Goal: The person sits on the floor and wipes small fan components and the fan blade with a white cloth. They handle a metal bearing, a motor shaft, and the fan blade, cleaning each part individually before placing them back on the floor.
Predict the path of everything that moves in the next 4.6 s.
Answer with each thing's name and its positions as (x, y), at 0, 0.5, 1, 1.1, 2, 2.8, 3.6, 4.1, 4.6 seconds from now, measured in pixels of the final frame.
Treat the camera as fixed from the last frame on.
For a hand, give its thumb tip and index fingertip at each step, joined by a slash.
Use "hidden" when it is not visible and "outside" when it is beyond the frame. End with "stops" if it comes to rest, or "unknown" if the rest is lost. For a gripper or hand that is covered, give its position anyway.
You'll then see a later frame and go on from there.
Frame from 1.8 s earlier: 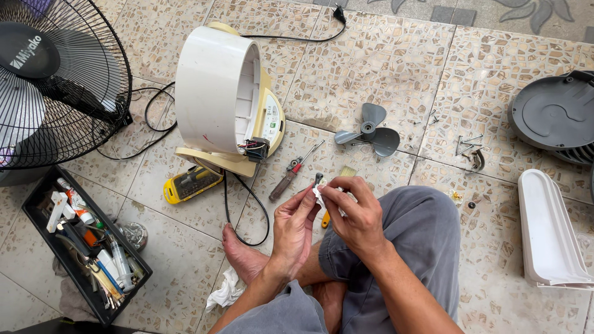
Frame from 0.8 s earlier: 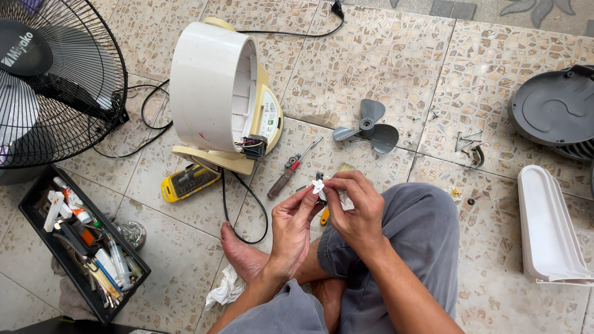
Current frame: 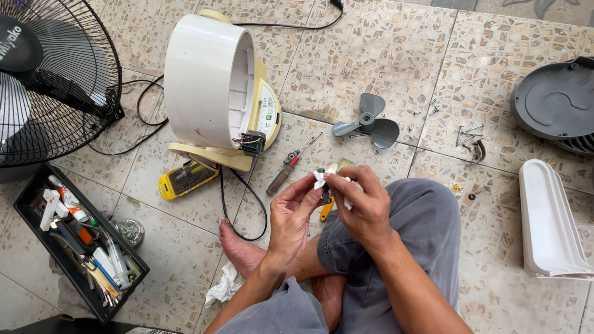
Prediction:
small white wiping cloth: (324, 179) (326, 188) (325, 182) (336, 187) (362, 190) (343, 187) (337, 187) (346, 184) (330, 190)
right hand: (331, 184)/(329, 173) (330, 192)/(326, 180) (334, 194)/(327, 180) (335, 190)/(331, 182) (347, 193)/(356, 188) (333, 179)/(334, 176) (325, 187)/(337, 176) (337, 183)/(340, 173) (322, 190)/(324, 183)

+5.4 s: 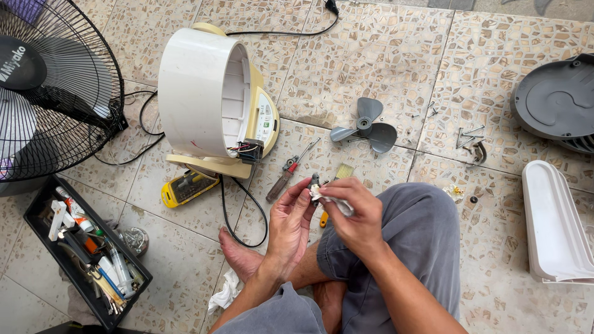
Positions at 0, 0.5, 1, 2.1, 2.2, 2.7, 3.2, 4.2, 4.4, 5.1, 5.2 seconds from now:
small white wiping cloth: (321, 194) (333, 190) (318, 194) (296, 224) (295, 226) (269, 221) (274, 213) (280, 217) (279, 217) (288, 223) (291, 222)
screwdriver with red collar: (287, 174) (287, 174) (287, 174) (287, 174) (287, 174) (288, 181) (327, 186) (319, 203) (315, 208) (311, 229) (312, 222)
left hand: (305, 193)/(308, 181) (298, 191)/(309, 179) (303, 194)/(310, 175) (292, 210)/(299, 199) (288, 214)/(295, 202) (269, 222)/(265, 203) (264, 211)/(273, 196) (273, 220)/(280, 218) (270, 221)/(278, 218) (280, 225)/(286, 219) (284, 222)/(289, 217)
right hand: (324, 198)/(323, 190) (336, 188)/(332, 180) (321, 200)/(315, 186) (293, 215)/(298, 209) (296, 209)/(296, 201) (278, 203)/(280, 198) (325, 183)/(333, 170) (327, 198)/(333, 180) (334, 207)/(339, 192) (344, 220)/(360, 223) (351, 219)/(370, 215)

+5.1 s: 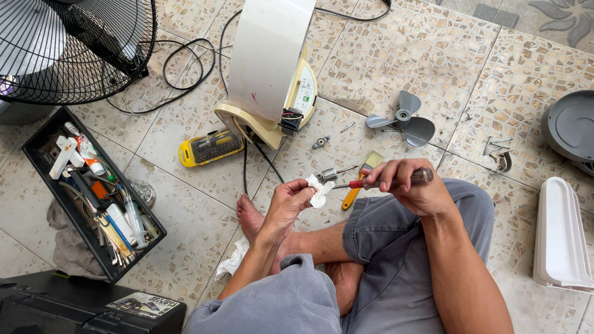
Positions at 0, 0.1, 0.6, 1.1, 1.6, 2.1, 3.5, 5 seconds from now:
metal bearing bracket: hidden hidden hidden hidden hidden (298, 183) (302, 164) (307, 162)
small white wiping cloth: (318, 190) (320, 190) (315, 179) (318, 181) (322, 182) (316, 195) (299, 160) (299, 160)
screwdriver with red collar: (385, 181) (389, 174) (393, 163) (386, 151) (375, 156) (412, 154) stops
left hand: (312, 190)/(317, 186) (314, 188)/(318, 185) (308, 180)/(314, 169) (311, 182)/(310, 176) (314, 184)/(313, 180) (311, 188)/(306, 188) (329, 197)/(317, 168) (330, 199)/(324, 168)
right hand: (390, 189)/(409, 192) (398, 188)/(421, 185) (399, 169)/(411, 148) (382, 162)/(391, 150) (369, 165)/(378, 150) (341, 176)/(340, 171) (362, 179)/(365, 172) (356, 188)/(355, 161)

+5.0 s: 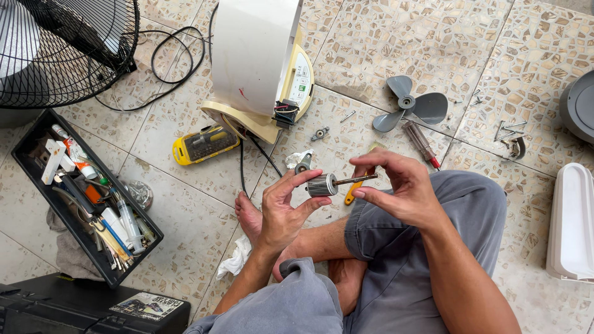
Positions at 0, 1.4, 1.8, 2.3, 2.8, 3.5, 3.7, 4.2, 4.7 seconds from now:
metal bearing bracket: (303, 166) (299, 173) (297, 169) hidden hidden hidden hidden hidden (284, 171)
small white wiping cloth: (297, 159) (297, 159) (297, 159) (297, 159) (320, 150) (306, 182) (311, 182) (308, 186) (318, 188)
metal motor rotor with shaft: (323, 186) (322, 189) (318, 186) (277, 172) (289, 181) (300, 188) stops
left hand: (329, 204)/(321, 171) (325, 202)/(318, 178) (325, 203)/(314, 174) (276, 180)/(273, 167) (286, 180)/(291, 176) (291, 177)/(307, 189) (299, 183)/(310, 184) (294, 180)/(307, 186) (311, 198)/(303, 176)
right hand: (356, 193)/(354, 164) (347, 191)/(347, 178) (364, 163)/(365, 163) (325, 169)/(315, 160) (330, 159)/(331, 147) (316, 191)/(311, 184) (317, 186)/(318, 181) (315, 193)/(312, 185) (322, 189)/(316, 186)

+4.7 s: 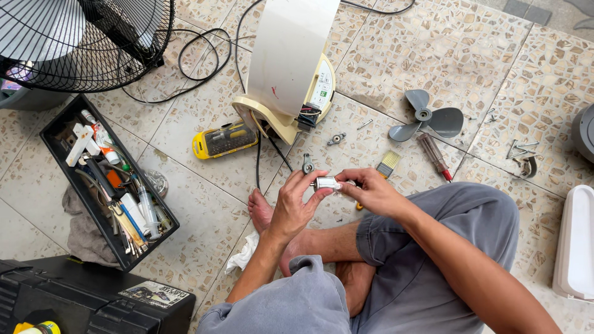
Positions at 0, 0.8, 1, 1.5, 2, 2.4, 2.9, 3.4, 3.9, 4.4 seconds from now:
metal bearing bracket: (307, 165) (315, 166) (317, 168) (314, 175) (286, 171) (303, 167) (307, 169) (310, 170) (294, 169) (312, 170)
small white wiping cloth: (336, 186) (331, 189) (333, 194) (331, 200) (395, 188) (369, 190) (332, 185) (328, 188) (378, 187) (356, 190)
metal motor rotor with shaft: (325, 184) (326, 188) (326, 193) (313, 198) (287, 193) (304, 190) (310, 190) (313, 190) (296, 190) (315, 195)
left hand: (331, 193)/(324, 172) (316, 172)/(317, 180) (331, 189)/(320, 185) (324, 192)/(312, 194) (281, 182)/(284, 184) (300, 176)/(301, 183) (314, 175)/(310, 188) (320, 179)/(310, 190) (292, 178)/(295, 185) (334, 190)/(316, 190)
right hand: (339, 187)/(333, 185) (335, 192)/(333, 185) (333, 194)/(327, 195) (330, 201)/(331, 201) (393, 182)/(385, 187) (371, 193)/(372, 183) (336, 202)/(328, 192) (331, 196)/(328, 186) (382, 188)/(377, 181) (359, 192)/(354, 184)

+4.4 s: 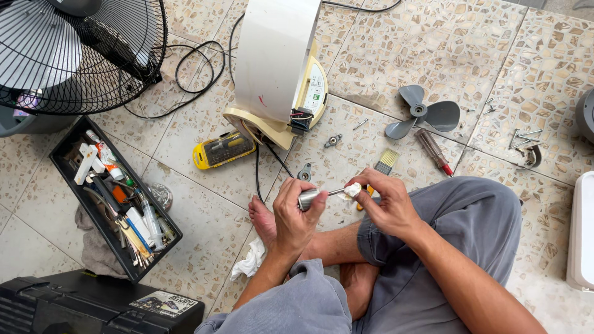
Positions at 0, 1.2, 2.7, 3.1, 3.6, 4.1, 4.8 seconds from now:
metal bearing bracket: (304, 173) (317, 174) (324, 176) (322, 183) (336, 190) (355, 201) (364, 163)
small white wiping cloth: (351, 191) (377, 189) (343, 196) (336, 202) (385, 166) (372, 188) (380, 154)
metal motor rotor with shaft: (309, 199) (333, 200) (335, 204) (329, 208) (344, 220) (355, 230) (337, 179)
left hand: (327, 192)/(310, 193) (352, 204)/(319, 200) (346, 209)/(327, 198) (346, 215)/(326, 202) (360, 225)/(341, 209) (373, 246)/(356, 220) (348, 184)/(333, 174)
right hand: (354, 192)/(349, 185) (370, 192)/(373, 183) (346, 201)/(343, 190) (341, 208)/(346, 200) (388, 171)/(384, 158) (369, 191)/(362, 182) (374, 152)/(374, 149)

